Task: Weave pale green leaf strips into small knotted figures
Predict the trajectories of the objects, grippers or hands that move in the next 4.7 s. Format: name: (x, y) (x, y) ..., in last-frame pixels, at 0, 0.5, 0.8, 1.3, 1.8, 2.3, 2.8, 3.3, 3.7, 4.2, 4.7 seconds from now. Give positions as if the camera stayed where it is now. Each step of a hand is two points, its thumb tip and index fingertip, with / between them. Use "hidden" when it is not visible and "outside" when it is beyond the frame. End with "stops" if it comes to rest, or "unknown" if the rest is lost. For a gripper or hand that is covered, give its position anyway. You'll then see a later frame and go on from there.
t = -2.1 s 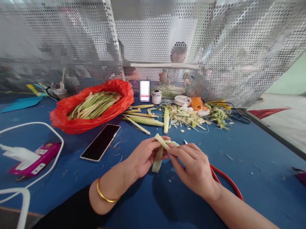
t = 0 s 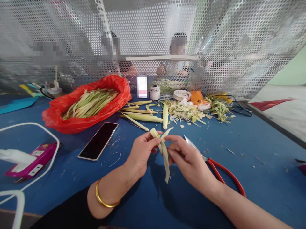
pale green knotted leaf strips: (162, 140) (172, 147) (172, 147) (168, 144) (167, 143) (171, 142) (170, 142) (170, 141) (173, 146) (177, 157) (179, 160)
left hand: (163, 139)/(163, 134) (174, 153)/(176, 152) (175, 150)/(176, 149) (173, 144)/(172, 145) (168, 143)/(167, 144) (172, 145)/(169, 147) (170, 143)/(170, 144) (168, 146)/(170, 147) (168, 151)/(171, 154) (172, 160)/(169, 166) (177, 168)/(172, 176)
right hand: (169, 150)/(164, 146) (176, 141)/(174, 142) (174, 141)/(177, 147) (176, 137)/(176, 148) (180, 143)/(175, 140) (178, 139)/(175, 141) (175, 140)/(176, 147) (172, 141)/(176, 145) (174, 139)/(171, 144) (174, 144)/(176, 150) (181, 134)/(181, 139)

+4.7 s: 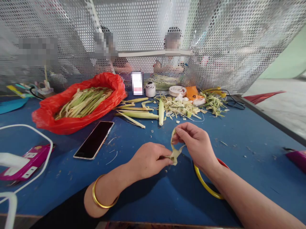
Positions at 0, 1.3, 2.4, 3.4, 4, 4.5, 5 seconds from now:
pale green knotted leaf strips: (175, 154) (168, 144) (159, 135) (154, 131) stops
left hand: (172, 162)/(168, 170) (175, 148)/(175, 154) (169, 139)/(169, 132) (160, 132)/(161, 130) (167, 139)/(163, 140) (163, 140)/(162, 140) (160, 137)/(160, 136)
right hand: (175, 129)/(176, 134) (169, 132)/(169, 136) (162, 146)/(162, 151) (171, 140)/(170, 141) (168, 140)/(168, 145) (168, 142)/(170, 150) (171, 137)/(171, 143)

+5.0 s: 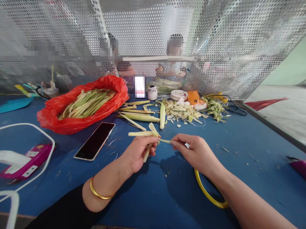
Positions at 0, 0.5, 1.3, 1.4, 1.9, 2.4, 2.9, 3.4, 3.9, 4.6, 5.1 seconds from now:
pale green knotted leaf strips: (156, 136) (168, 154) (169, 159) (170, 159) (175, 167) (160, 136) (159, 138) (156, 134) (159, 140) (164, 147) (167, 152)
left hand: (161, 140)/(161, 139) (174, 149)/(173, 162) (178, 154)/(177, 163) (179, 159)/(176, 168) (183, 166)/(175, 186) (168, 140)/(169, 134) (166, 139)/(167, 134) (163, 135)/(162, 136) (169, 143)/(164, 145) (168, 141)/(170, 150) (169, 153)/(173, 157)
right hand: (172, 141)/(172, 147) (165, 143)/(169, 150) (173, 138)/(173, 129) (168, 145)/(166, 143) (169, 143)/(172, 149) (165, 148)/(165, 154) (167, 155)/(171, 161) (168, 147)/(168, 152) (167, 146)/(166, 148) (168, 138)/(171, 148) (169, 141)/(171, 147)

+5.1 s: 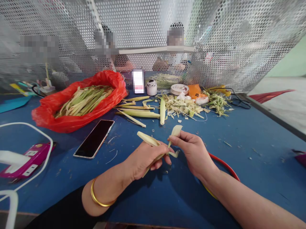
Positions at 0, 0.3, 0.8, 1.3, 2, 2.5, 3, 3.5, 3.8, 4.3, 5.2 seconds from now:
pale green knotted leaf strips: (167, 148) (167, 148) (169, 156) (172, 155) (173, 158) (163, 135) (159, 136) (159, 135) (163, 140) (161, 138) (165, 143)
left hand: (169, 149)/(173, 153) (170, 147)/(174, 153) (177, 156)/(174, 168) (178, 155)/(179, 173) (182, 162)/(177, 175) (170, 137)/(171, 131) (167, 137)/(169, 133) (165, 135)/(163, 131) (170, 144)/(167, 139) (165, 135)/(163, 136) (170, 139)/(172, 147)
right hand: (169, 137)/(171, 143) (170, 134)/(173, 141) (163, 147)/(166, 152) (169, 141)/(172, 147) (168, 141)/(169, 147) (161, 147)/(159, 150) (162, 149)/(167, 159) (164, 149)/(167, 158) (171, 138)/(168, 132) (169, 141)/(170, 147) (168, 135)/(171, 143)

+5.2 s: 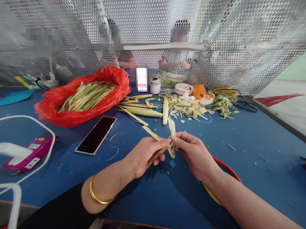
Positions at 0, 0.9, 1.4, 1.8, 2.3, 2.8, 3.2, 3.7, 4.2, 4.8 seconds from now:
pale green knotted leaf strips: (168, 143) (170, 157) (173, 157) (173, 159) (167, 146) (164, 141) (165, 138) (167, 140) (165, 133) (165, 137)
left hand: (173, 140)/(174, 147) (180, 160)/(177, 168) (182, 164)/(178, 173) (184, 167)/(180, 178) (171, 139)/(173, 153) (168, 138)/(170, 145) (166, 136)/(169, 136) (169, 139)/(171, 139) (166, 134)/(165, 129) (170, 139)/(165, 131)
right hand: (171, 135)/(174, 144) (166, 147)/(167, 151) (170, 142)/(177, 147) (171, 141)/(175, 147) (175, 136)/(172, 139) (172, 139)/(172, 144) (172, 138)/(171, 140) (170, 141)/(169, 144) (171, 141)/(172, 142) (167, 144)/(172, 157)

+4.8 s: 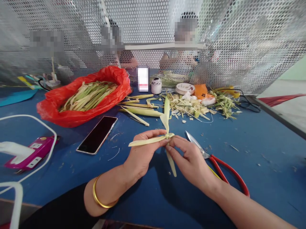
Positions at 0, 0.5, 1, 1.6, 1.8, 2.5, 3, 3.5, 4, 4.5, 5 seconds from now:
pale green knotted leaf strips: (167, 137) (165, 138) (165, 139) (166, 137) (167, 139) (167, 138) (170, 145) (165, 139) (166, 139) (168, 140) (165, 143)
left hand: (172, 139)/(167, 131) (170, 140)/(164, 130) (169, 140)/(164, 131) (165, 133)/(169, 137) (175, 141)/(171, 143) (169, 132)/(171, 147) (177, 146)/(177, 153) (166, 130)/(172, 144) (171, 135)/(170, 141) (171, 139)/(173, 141) (170, 141)/(167, 151)
right hand: (169, 144)/(174, 157) (168, 147)/(174, 160) (167, 149)/(171, 160) (173, 139)/(171, 138) (174, 140)/(172, 140) (174, 133)/(172, 144) (174, 138)/(177, 146) (171, 138)/(168, 144) (171, 142)/(171, 148) (178, 135)/(174, 130) (171, 141)/(171, 148)

